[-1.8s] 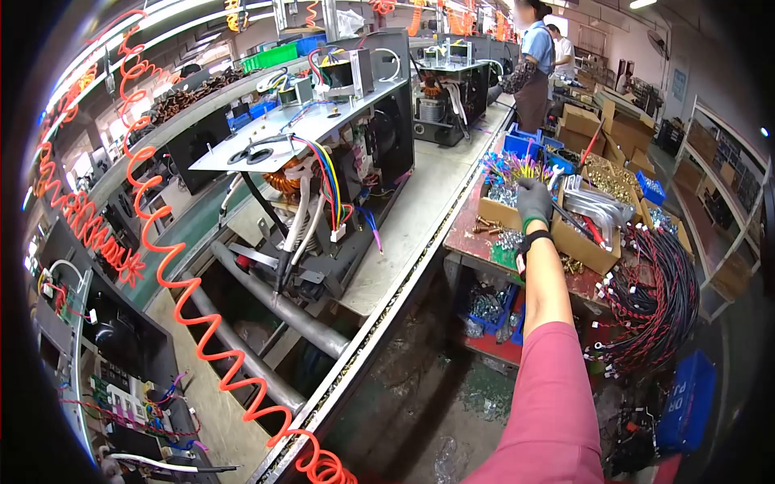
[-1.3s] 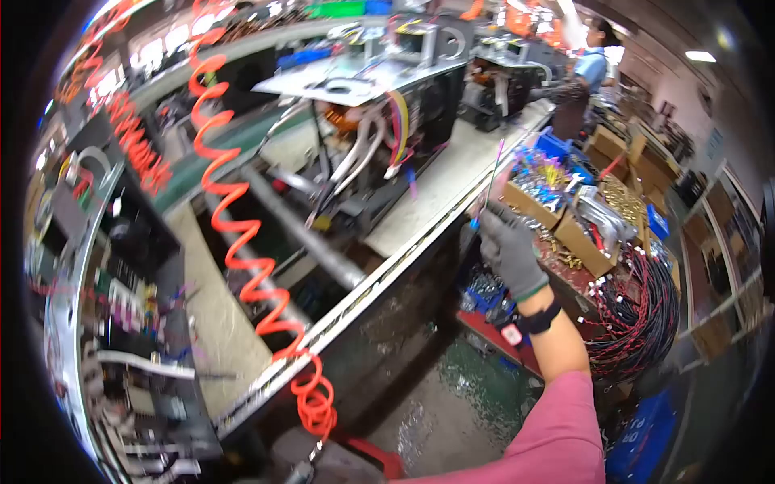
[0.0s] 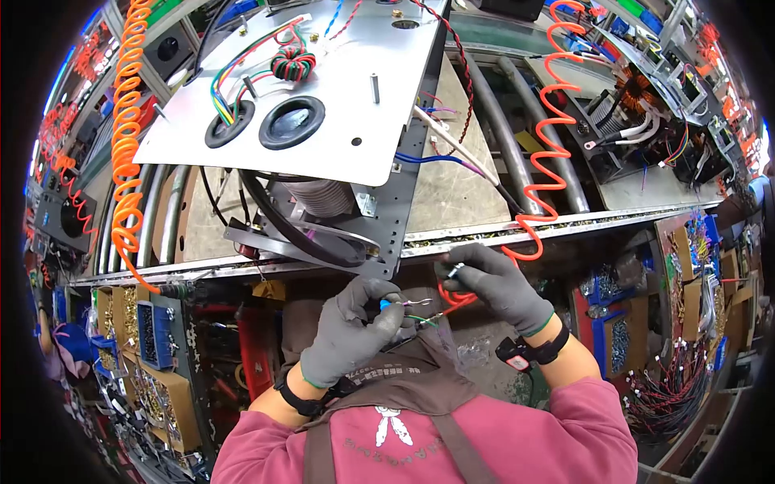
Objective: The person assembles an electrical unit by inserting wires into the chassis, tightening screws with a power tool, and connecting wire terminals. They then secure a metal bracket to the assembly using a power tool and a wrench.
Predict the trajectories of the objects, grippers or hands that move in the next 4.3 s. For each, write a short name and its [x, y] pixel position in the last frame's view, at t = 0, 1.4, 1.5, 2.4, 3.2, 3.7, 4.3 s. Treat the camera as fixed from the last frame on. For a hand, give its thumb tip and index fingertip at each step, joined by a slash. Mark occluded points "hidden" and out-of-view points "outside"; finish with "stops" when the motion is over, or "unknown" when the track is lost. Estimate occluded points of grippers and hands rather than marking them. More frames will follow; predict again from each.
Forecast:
yellow wire with blue terminal: [397, 307] [437, 192] [435, 187] [432, 222] [393, 200] [389, 194] [384, 217]
left hand: [395, 307]/[395, 296] [221, 344]/[215, 338] [191, 362]/[180, 358] [196, 364]/[188, 352] [355, 264]/[367, 250] [360, 251]/[374, 235] [361, 250]/[371, 234]
right hand: [462, 267]/[449, 254] [439, 215]/[427, 203] [430, 208]/[419, 197] [410, 227]/[400, 219] [387, 237]/[378, 228] [391, 233]/[384, 219] [398, 245]/[374, 227]

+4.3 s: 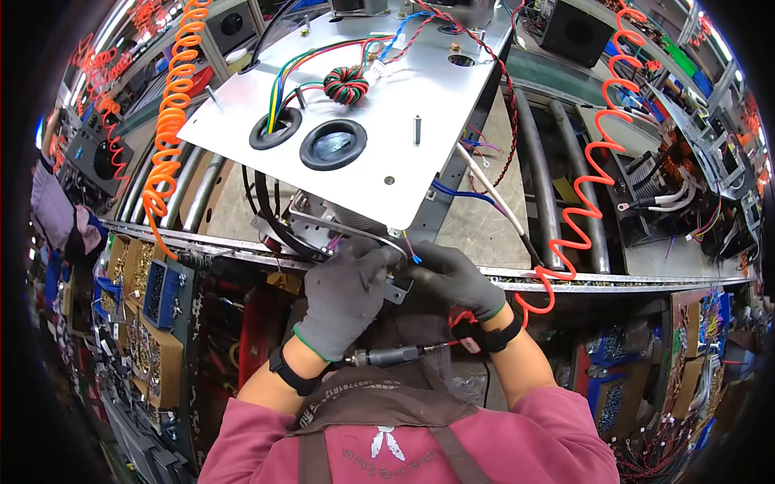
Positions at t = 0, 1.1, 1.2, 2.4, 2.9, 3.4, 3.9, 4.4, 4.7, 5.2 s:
yellow wire with blue terminal: [408, 242] [408, 234] [407, 232] [414, 231] [417, 233] [418, 224] [422, 227] [414, 230] [413, 245] [413, 257]
left hand: [380, 269]/[392, 257] [388, 275]/[396, 260] [387, 276]/[394, 262] [404, 271]/[401, 262] [391, 272]/[395, 259] [387, 273]/[393, 259] [387, 279]/[396, 264] [374, 297]/[380, 280] [281, 242]/[261, 208] [296, 226]/[276, 190]

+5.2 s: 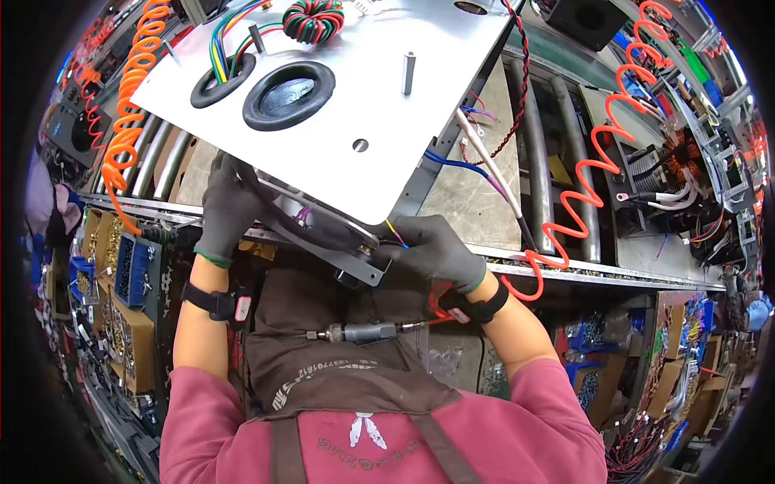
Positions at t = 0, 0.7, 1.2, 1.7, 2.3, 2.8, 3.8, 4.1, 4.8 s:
left hand: [266, 192]/[245, 152] [266, 181]/[247, 169] [262, 181]/[247, 170] [265, 184]/[247, 169] [264, 180]/[247, 165] [257, 188]/[243, 174] [241, 195]/[237, 184] [242, 199]/[237, 185] [261, 185]/[245, 168]
right hand: [383, 254]/[369, 225] [381, 250]/[367, 221] [381, 253]/[366, 223] [383, 239]/[363, 213] [369, 233]/[374, 232] [370, 231]/[370, 230] [369, 236]/[376, 239] [362, 237]/[380, 244] [358, 230]/[376, 241]

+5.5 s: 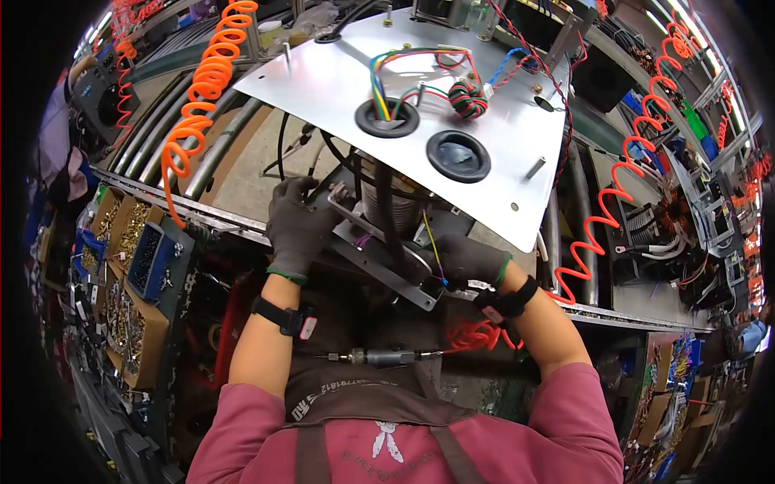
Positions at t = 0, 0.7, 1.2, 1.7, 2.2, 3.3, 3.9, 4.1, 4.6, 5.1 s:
yellow wire with blue terminal: [432, 242] [432, 242] [432, 242] [432, 242] [432, 242] [435, 281] [422, 269] [421, 267] [432, 274] [434, 275]
black right-angle pneumatic wrench on orange hose: [224, 250] [243, 256] [238, 247] [208, 249] [330, 276] [515, 283] [499, 260] [501, 261] [496, 263] [490, 262]
left hand: [333, 208]/[311, 183] [258, 283]/[239, 272] [267, 260]/[261, 253] [252, 260]/[249, 254] [383, 396]/[385, 333] [437, 277]/[452, 259] [438, 269]/[434, 258] [437, 262]/[432, 256] [444, 252]/[437, 246] [440, 252]/[436, 247]
right hand: [418, 265]/[415, 264] [432, 279]/[426, 264] [421, 289]/[417, 262] [326, 262]/[331, 237] [426, 472]/[394, 458] [518, 304]/[528, 289] [506, 274]/[511, 259] [512, 266]/[511, 255] [509, 276]/[507, 262] [501, 278]/[500, 261]

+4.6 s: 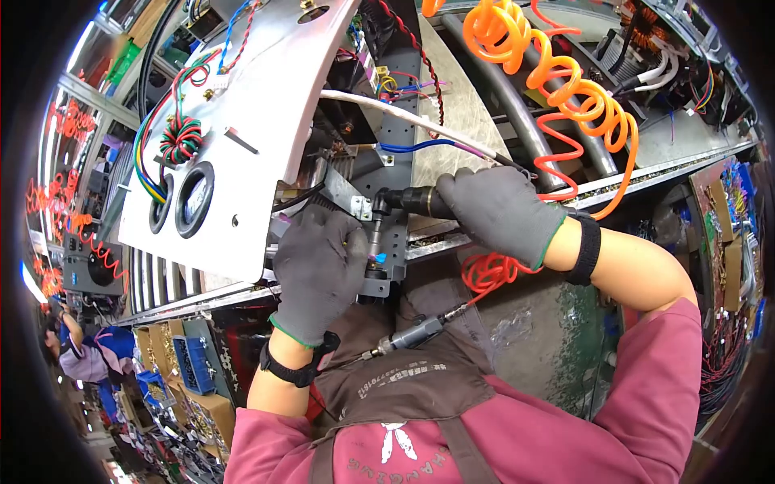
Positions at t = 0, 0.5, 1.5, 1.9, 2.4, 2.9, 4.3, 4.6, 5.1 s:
yellow wire with blue terminal: [372, 257] [375, 256] [355, 255] [316, 235] stops
black right-angle pneumatic wrench on orange hose: [442, 202] [439, 203] [434, 202] [429, 203] [417, 187] [519, 320] [213, 294] [217, 312] [228, 317]
left hand: [358, 235]/[351, 232] [357, 235]/[351, 233] [335, 250]/[335, 230] [300, 286]/[290, 270] [339, 324]/[332, 318] [348, 419]/[314, 391] [227, 289]/[218, 287] [227, 299]/[218, 301] [221, 264]/[220, 256]
right hand: [470, 205]/[460, 191] [467, 210]/[454, 192] [461, 213]/[448, 190] [459, 218]/[448, 192] [448, 193]/[439, 172] [572, 305]/[537, 278] [163, 236]/[139, 223] [286, 87]/[265, 68] [303, 35]/[301, 65]

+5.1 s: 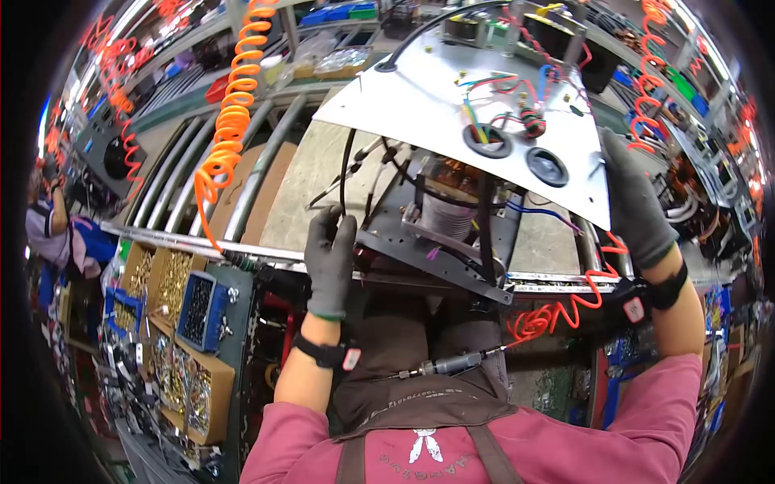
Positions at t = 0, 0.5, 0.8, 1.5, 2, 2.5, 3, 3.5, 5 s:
electrical unit chassis with silver top plate: [466, 151] [491, 161] [510, 193] [513, 185] stops
silver pneumatic screwdriver on red hose: [454, 363] [454, 363] [454, 363] [474, 365] [458, 358] [498, 372] [487, 395] [516, 393] [321, 240]
metal socket wrench: hidden hidden hidden hidden hidden [168, 357] [531, 376] [555, 380] [543, 294]
left hand: [347, 223]/[342, 216] [387, 247]/[381, 245] [417, 292]/[408, 288] [390, 303]/[374, 274] [189, 404]/[183, 400] [190, 395]/[186, 388] [488, 412]/[497, 403] [528, 408]/[563, 375] [309, 233]/[329, 226]
right hand: [604, 136]/[569, 135] [609, 141]/[594, 149] [636, 159]/[615, 160] [504, 367]/[500, 358] [452, 383]/[442, 364] [491, 393]/[493, 365] [494, 438]/[500, 399] [525, 430]/[547, 399] [545, 288]/[548, 253]

